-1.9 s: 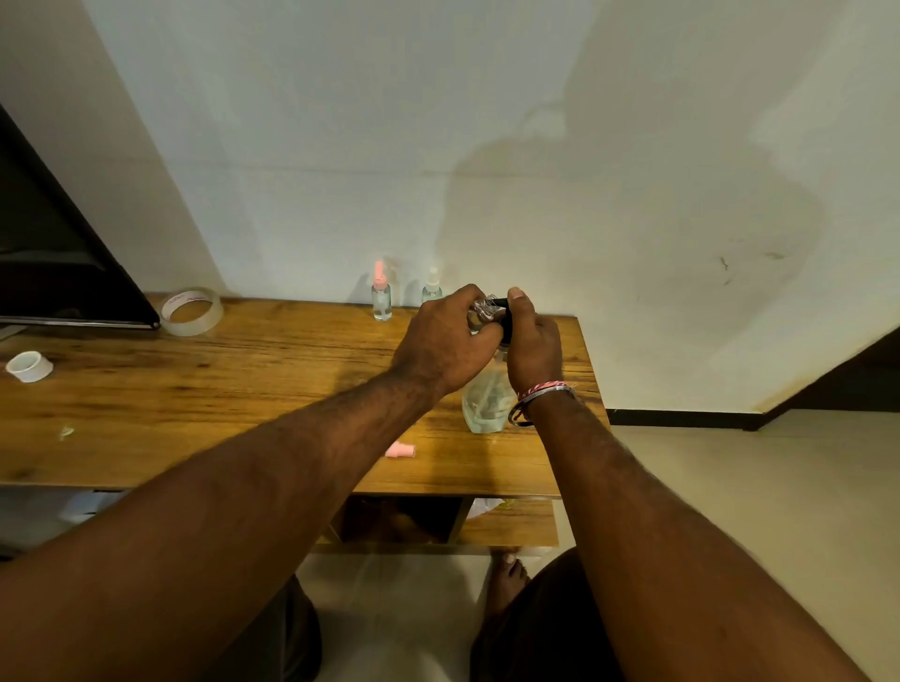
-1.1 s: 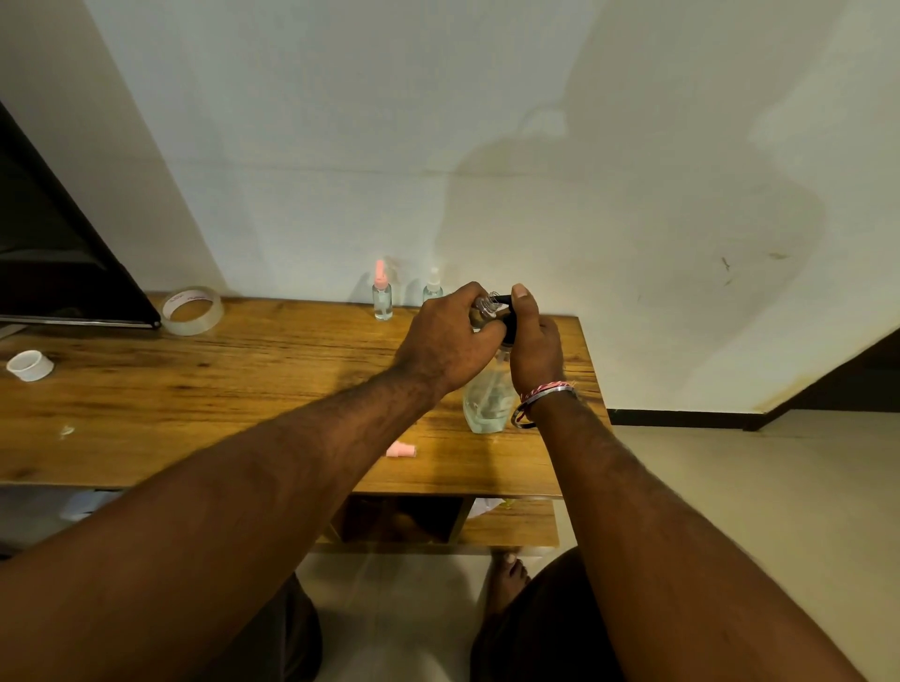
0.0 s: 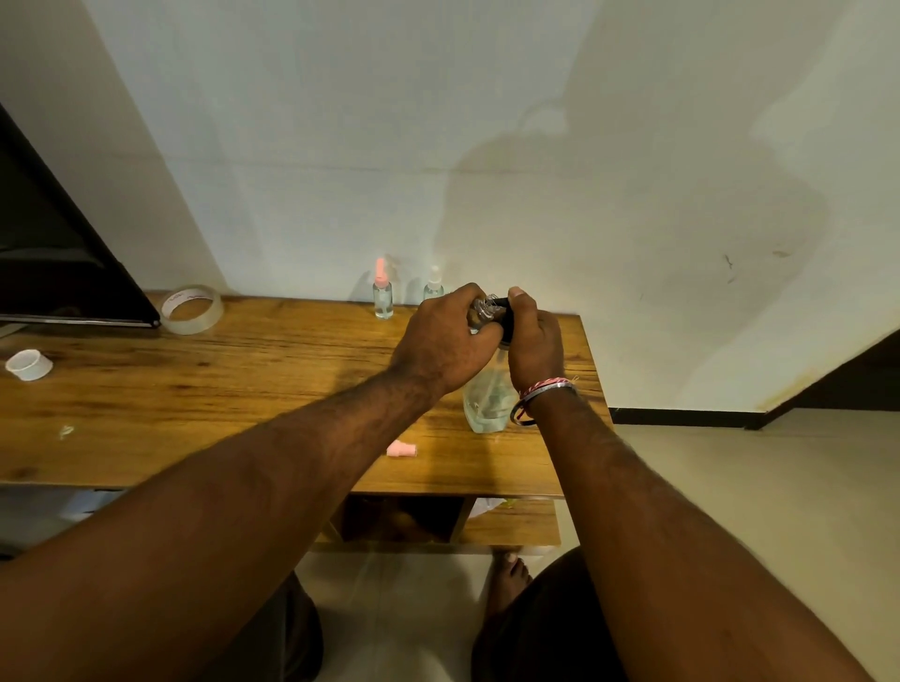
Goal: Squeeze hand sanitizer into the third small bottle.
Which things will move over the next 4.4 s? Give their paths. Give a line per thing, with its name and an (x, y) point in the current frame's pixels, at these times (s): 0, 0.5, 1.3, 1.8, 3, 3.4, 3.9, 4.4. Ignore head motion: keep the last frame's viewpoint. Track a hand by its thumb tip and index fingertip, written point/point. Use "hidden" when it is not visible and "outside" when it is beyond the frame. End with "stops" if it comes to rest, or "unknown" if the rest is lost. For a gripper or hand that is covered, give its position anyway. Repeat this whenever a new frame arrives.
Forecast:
right hand: (518, 287)/(486, 311) (520, 276)/(476, 314) (518, 282)/(481, 322) (521, 292)/(491, 316) (518, 286)/(484, 331) (521, 288)/(488, 324) (519, 286)/(486, 329) (517, 288)/(485, 319)

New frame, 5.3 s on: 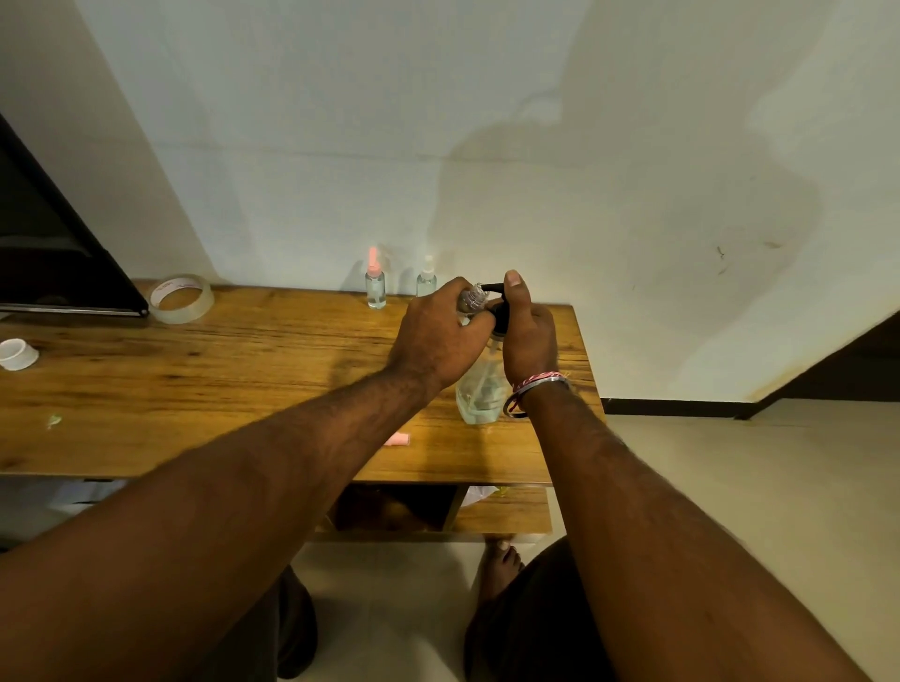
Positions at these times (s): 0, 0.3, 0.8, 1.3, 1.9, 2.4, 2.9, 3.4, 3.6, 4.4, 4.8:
right hand: (512, 270)/(480, 317) (511, 275)/(478, 309) (510, 274)/(475, 316) (515, 277)/(481, 313) (513, 275)/(479, 309) (508, 281)/(475, 309) (506, 271)/(470, 295) (508, 279)/(472, 306) stops

